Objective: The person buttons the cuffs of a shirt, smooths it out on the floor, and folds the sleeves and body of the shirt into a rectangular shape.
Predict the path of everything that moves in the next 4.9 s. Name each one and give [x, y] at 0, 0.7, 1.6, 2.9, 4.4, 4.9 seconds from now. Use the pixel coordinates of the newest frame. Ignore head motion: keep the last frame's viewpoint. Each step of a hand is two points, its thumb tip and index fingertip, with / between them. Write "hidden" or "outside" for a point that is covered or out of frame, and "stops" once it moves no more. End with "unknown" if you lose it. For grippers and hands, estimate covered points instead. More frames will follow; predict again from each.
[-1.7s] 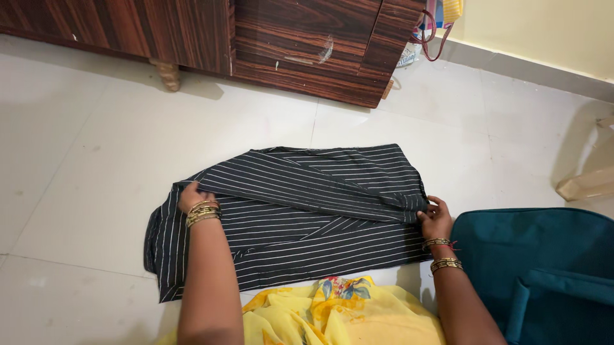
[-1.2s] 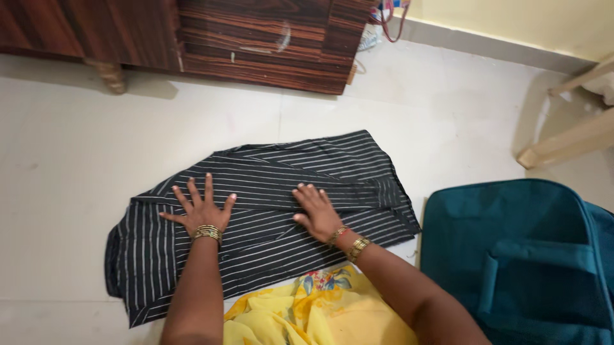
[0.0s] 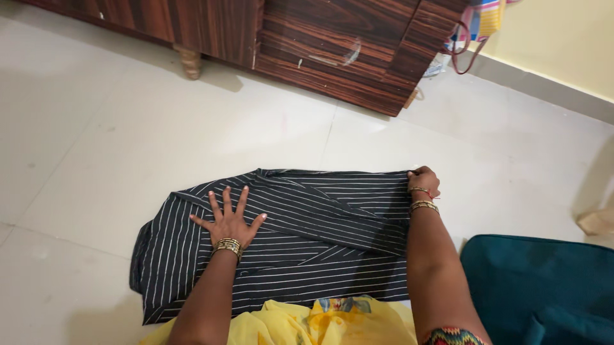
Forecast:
black shirt with white stripes: [281, 240] [283, 234] [281, 224] [286, 222] [306, 222] [305, 231]
left hand: [265, 216]/[245, 190] [231, 181]/[225, 177] [252, 215]/[230, 192] [256, 217]/[225, 189] [186, 174]/[177, 174] [180, 276]/[170, 264]
right hand: [408, 172]/[413, 172] [401, 177]/[401, 171] [326, 203]/[327, 190] [417, 181]/[422, 187] [305, 232]/[311, 202] [306, 234]/[313, 205]

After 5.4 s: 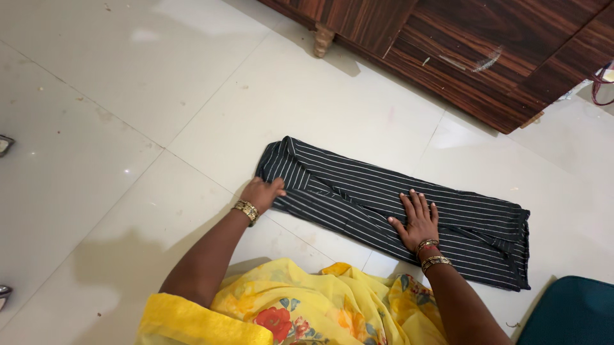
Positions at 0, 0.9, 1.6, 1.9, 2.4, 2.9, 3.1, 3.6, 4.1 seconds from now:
black shirt with white stripes: [391, 213] [382, 210] [362, 204] [359, 202] [358, 201] [359, 201] [363, 202] [351, 200] [351, 200]
left hand: [285, 191]/[277, 187] [326, 227]/[336, 202] [378, 220]/[372, 186] [374, 221]/[368, 186] [375, 218]/[369, 185] [377, 219]/[372, 185] [376, 220]/[372, 186] [361, 221]/[368, 188] [363, 220]/[367, 188]
right hand: [390, 219]/[402, 195] [386, 217]/[399, 194] [389, 211]/[399, 188] [456, 220]/[472, 202] [517, 230]/[530, 244] [492, 234]/[504, 240] [501, 227]/[512, 226] [477, 195]/[482, 190] [386, 209]/[409, 187]

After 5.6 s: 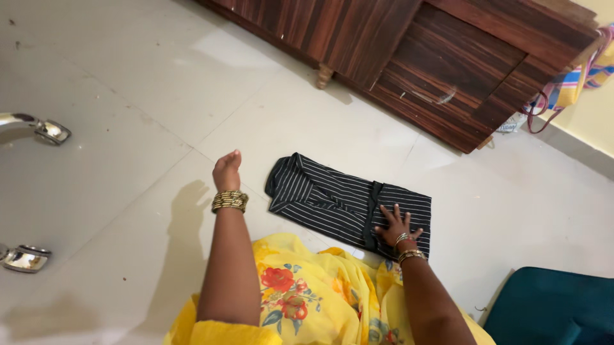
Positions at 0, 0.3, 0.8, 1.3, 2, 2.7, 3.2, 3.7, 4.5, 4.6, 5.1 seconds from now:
black shirt with white stripes: [348, 205] [348, 205] [349, 209] [357, 211] [368, 213] [350, 211] [353, 214] [401, 224] [404, 210] stops
left hand: [239, 151]/[237, 155] [248, 141]/[247, 143] [237, 137]/[241, 141] [298, 177]/[290, 188] [318, 198]/[311, 193] [298, 178]/[284, 166] [296, 179]/[284, 168] [299, 186]/[285, 173] [358, 209]/[354, 181] [376, 230]/[375, 200] [441, 296]/[453, 254]
right hand: [371, 225]/[380, 204] [332, 203]/[351, 184] [272, 198]/[278, 190] [304, 200]/[307, 195] [306, 170]/[314, 153] [299, 218]/[310, 202] [293, 215]/[293, 205] [466, 243]/[455, 247] [405, 229]/[429, 230] [403, 229]/[427, 229] [400, 230]/[421, 230]

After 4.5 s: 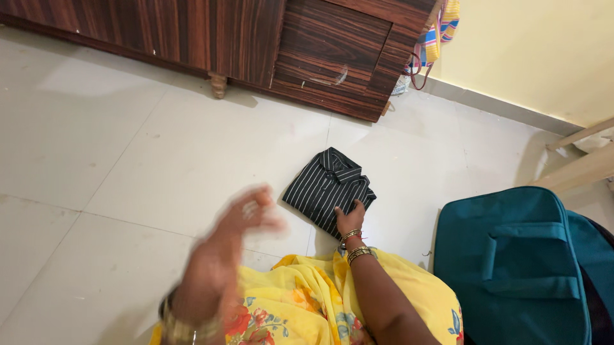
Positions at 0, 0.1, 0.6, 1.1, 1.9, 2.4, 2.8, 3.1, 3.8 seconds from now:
black shirt with white stripes: [329, 192] [328, 191] [326, 195] [316, 201] [311, 198] [311, 209] [308, 211] [307, 213] [305, 219]
left hand: [259, 224]/[249, 196] [279, 242]/[272, 209] [344, 290]/[347, 240] [257, 197]/[265, 172] [281, 205]/[269, 193] [286, 218]/[271, 213] [288, 230]/[273, 222] [291, 228]/[274, 221] [277, 210]/[277, 215]
right hand: [337, 208]/[357, 200] [335, 209]/[355, 200] [333, 211]/[350, 203] [326, 228]/[317, 203] [343, 190]/[346, 183] [338, 204]/[343, 195] [333, 217]/[346, 205] [324, 208]/[332, 199] [335, 207]/[340, 207]

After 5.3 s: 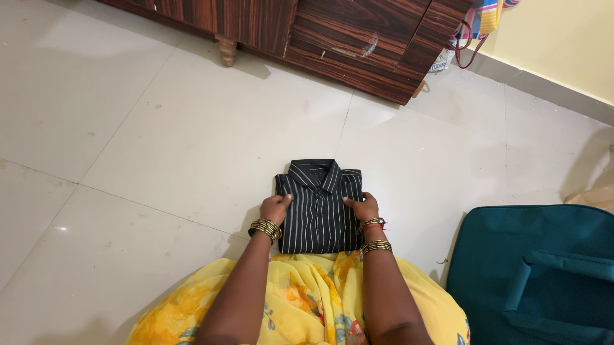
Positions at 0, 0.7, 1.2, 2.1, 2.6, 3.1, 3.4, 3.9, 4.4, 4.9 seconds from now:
black shirt with white stripes: [319, 209] [316, 213] [307, 210] [283, 174] [287, 181] [319, 190] [320, 188] [316, 194] [311, 190] [311, 186]
left hand: [291, 194]/[286, 205] [300, 192]/[284, 198] [290, 192]/[285, 192] [166, 188]/[162, 189] [186, 181]/[183, 183] [195, 182]/[191, 183] [196, 182]/[192, 184] [265, 229]/[252, 205] [269, 243]/[259, 219] unknown
right hand: [345, 200]/[360, 196] [313, 212]/[310, 197] [332, 202]/[349, 194] [304, 228]/[324, 201] [341, 199]/[344, 198] [365, 200]/[372, 191] [316, 228]/[319, 205] [349, 209]/[353, 197] [376, 147]/[389, 137] [357, 196]/[365, 183]

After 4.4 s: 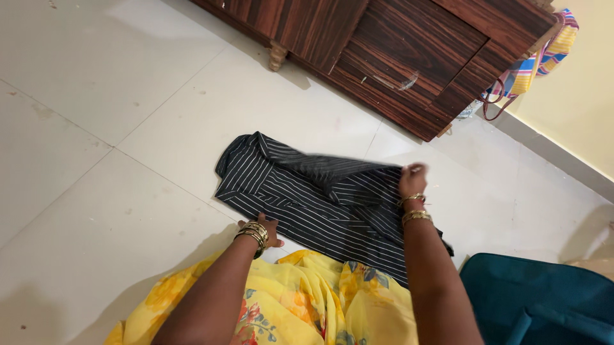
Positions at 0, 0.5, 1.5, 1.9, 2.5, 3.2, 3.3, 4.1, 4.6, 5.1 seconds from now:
black shirt with white stripes: [328, 204] [330, 200] [328, 199] [327, 182] [332, 201] [318, 199] [319, 199] [317, 190] [324, 188] [333, 200]
right hand: [400, 177]/[413, 170] [373, 218]/[381, 208] [339, 213]/[356, 195] [349, 210]/[357, 184] [382, 277]/[380, 250] [379, 230]/[396, 212] [378, 231]/[400, 216] [369, 241]/[390, 212] [409, 236]/[409, 231] [403, 277]/[401, 266]

